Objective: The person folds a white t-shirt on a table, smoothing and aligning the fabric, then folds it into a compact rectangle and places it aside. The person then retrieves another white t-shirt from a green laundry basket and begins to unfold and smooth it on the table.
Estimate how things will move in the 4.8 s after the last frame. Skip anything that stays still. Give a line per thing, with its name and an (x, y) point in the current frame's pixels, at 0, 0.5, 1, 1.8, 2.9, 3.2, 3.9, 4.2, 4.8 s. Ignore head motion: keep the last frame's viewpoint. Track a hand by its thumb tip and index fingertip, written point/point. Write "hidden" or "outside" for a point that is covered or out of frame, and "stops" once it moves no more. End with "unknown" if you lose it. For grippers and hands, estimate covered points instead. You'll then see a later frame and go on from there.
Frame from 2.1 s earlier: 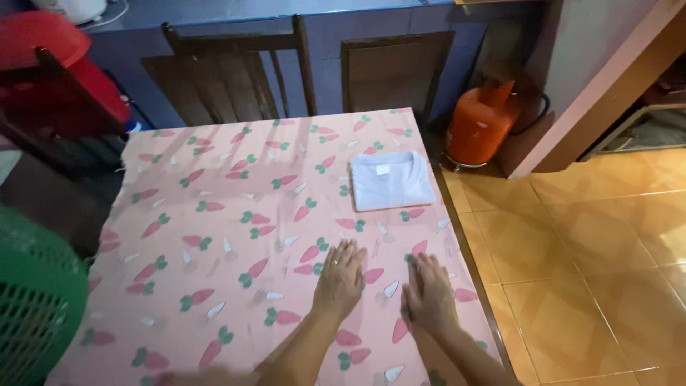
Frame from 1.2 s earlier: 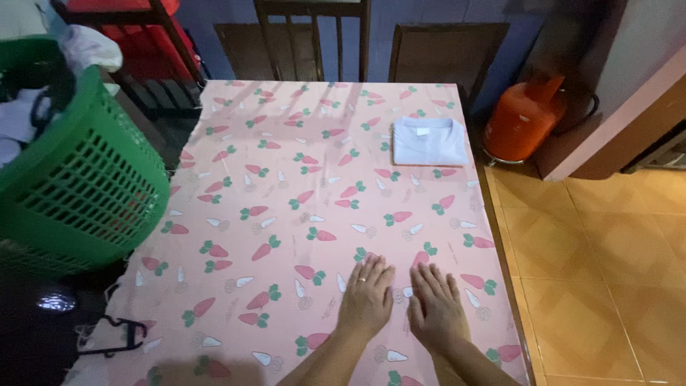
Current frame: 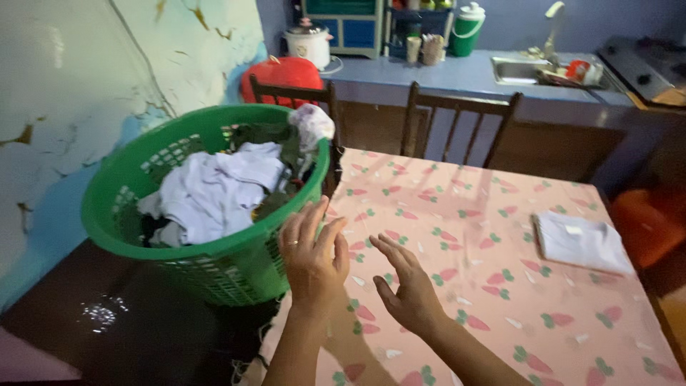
white t-shirt: (218, 188) (218, 188) (218, 188) (212, 182) (280, 183) (282, 183) (299, 187) (362, 226) (369, 243)
left hand: (337, 232)/(340, 218) (305, 222)/(295, 193) (283, 185)/(284, 180) (252, 141)/(242, 140) (389, 239)/(386, 209) (294, 215)/(268, 180) (350, 230)/(346, 210) (429, 290)/(429, 271) (416, 313)/(425, 292)
right hand: (376, 280)/(373, 236) (324, 241)/(310, 197) (325, 240)/(304, 185) (329, 244)/(308, 186) (376, 221)/(350, 199) (366, 230)/(353, 225) (398, 224)/(375, 231) (425, 235)/(400, 245) (421, 275)/(414, 250)

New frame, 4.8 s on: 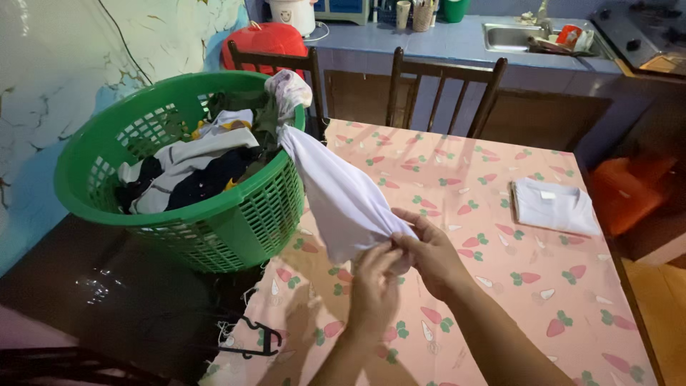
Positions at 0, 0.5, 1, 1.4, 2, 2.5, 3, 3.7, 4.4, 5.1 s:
white t-shirt: (345, 204) (355, 206) (354, 173) (351, 181) (361, 170) (374, 212) (429, 271) (496, 310) (511, 315) (482, 308)
left hand: (391, 269)/(400, 249) (324, 174)/(315, 159) (334, 127)/(298, 113) (326, 120)/(310, 106) (335, 138)/(311, 118) (365, 158)/(370, 154) (411, 274)/(408, 262) (466, 346)/(482, 310) (465, 295)/(467, 300) (426, 264)/(430, 267)
right hand: (396, 234)/(391, 211) (391, 213)/(390, 189) (385, 176)/(386, 157) (378, 182)/(378, 161) (383, 187)/(384, 169) (396, 197)/(397, 180) (459, 259)/(458, 243) (552, 306)/(544, 289) (589, 312)/(573, 295) (538, 341)/(551, 310)

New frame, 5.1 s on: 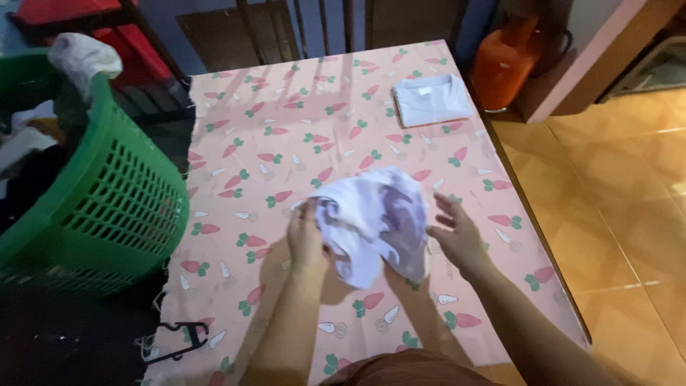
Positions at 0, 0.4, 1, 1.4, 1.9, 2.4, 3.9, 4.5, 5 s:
white t-shirt: (372, 223) (359, 213) (344, 211) (371, 233) (368, 241) (381, 244) (395, 251) (384, 240) (394, 242)
left hand: (310, 201)/(318, 202) (300, 184)/(304, 184) (393, 247)/(382, 218) (368, 211)/(373, 215) (348, 197)/(359, 199) (352, 227)/(343, 216) (388, 245)/(357, 218) (346, 202)/(350, 196) (372, 224)/(362, 215)
right hand: (428, 230)/(437, 198) (405, 267)/(422, 245) (408, 213)/(407, 222) (416, 193)/(409, 196) (396, 222)/(388, 210) (438, 193)/(425, 190) (415, 198)/(401, 208) (406, 233)/(411, 229) (425, 197)/(412, 199)

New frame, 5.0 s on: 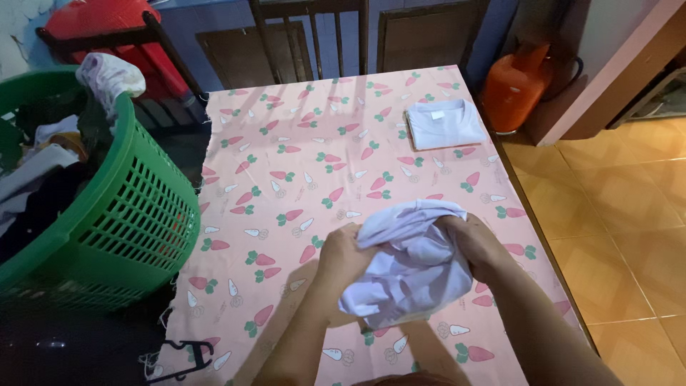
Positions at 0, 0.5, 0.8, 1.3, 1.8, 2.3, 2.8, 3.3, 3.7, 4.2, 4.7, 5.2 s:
white t-shirt: (407, 263) (399, 277) (400, 274) (413, 264) (396, 259) (383, 245) (378, 238) (386, 217) (388, 230) (376, 227) (381, 229) (389, 240)
left hand: (385, 244)/(376, 234) (366, 232)/(382, 229) (362, 240)/(351, 221) (409, 261)/(398, 252) (290, 189)/(306, 197) (305, 226)/(292, 216) (354, 243)/(353, 229) (314, 205)/(316, 197) (318, 221)/(317, 208) (353, 260)/(355, 245) (358, 251)/(353, 235) (370, 238)/(371, 243)
right hand: (440, 220)/(426, 221) (412, 267)/(409, 263) (430, 235)/(409, 236) (423, 235)/(410, 230) (461, 265)/(455, 241) (452, 229)/(454, 205) (388, 266)/(389, 253) (463, 195)/(461, 191) (460, 221)/(459, 209) (396, 268)/(399, 238) (424, 205)/(416, 212) (438, 190)/(427, 199)

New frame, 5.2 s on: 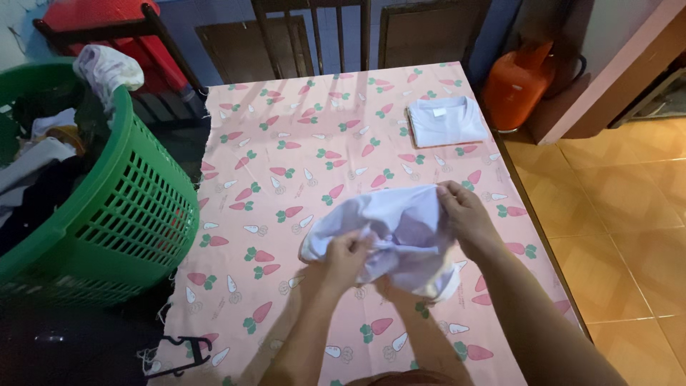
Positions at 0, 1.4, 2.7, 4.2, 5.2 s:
white t-shirt: (391, 238) (386, 237) (397, 237) (413, 240) (418, 181)
left hand: (372, 236)/(372, 240) (351, 209)/(371, 204) (406, 226)/(398, 222) (381, 214)/(382, 189) (332, 158)/(329, 154)
right hand: (441, 189)/(429, 197) (415, 233)/(416, 238) (400, 257)/(402, 215) (431, 235)/(416, 212) (479, 147)/(474, 132)

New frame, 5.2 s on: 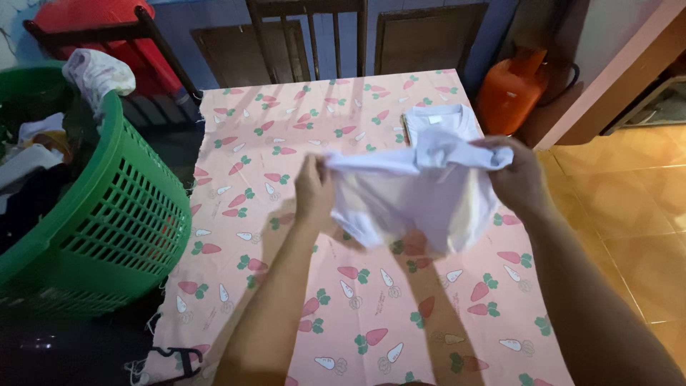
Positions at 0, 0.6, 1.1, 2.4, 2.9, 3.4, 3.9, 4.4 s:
white t-shirt: (416, 191) (379, 217) (377, 217) (380, 235) (386, 240) (379, 252) stops
left hand: (329, 167)/(326, 162) (317, 267)/(314, 264) (306, 259)/(305, 253) (272, 295)/(271, 286) (286, 294)/(279, 298) (266, 328)/(263, 333) (279, 333)/(282, 319) (401, 306)/(390, 275)
right hand: (477, 158)/(472, 143) (456, 261)/(446, 254) (465, 259)/(439, 238) (455, 313)/(444, 297) (440, 328)/(434, 305) (454, 343)/(450, 336) (445, 366)/(443, 344) (435, 341)/(433, 338)

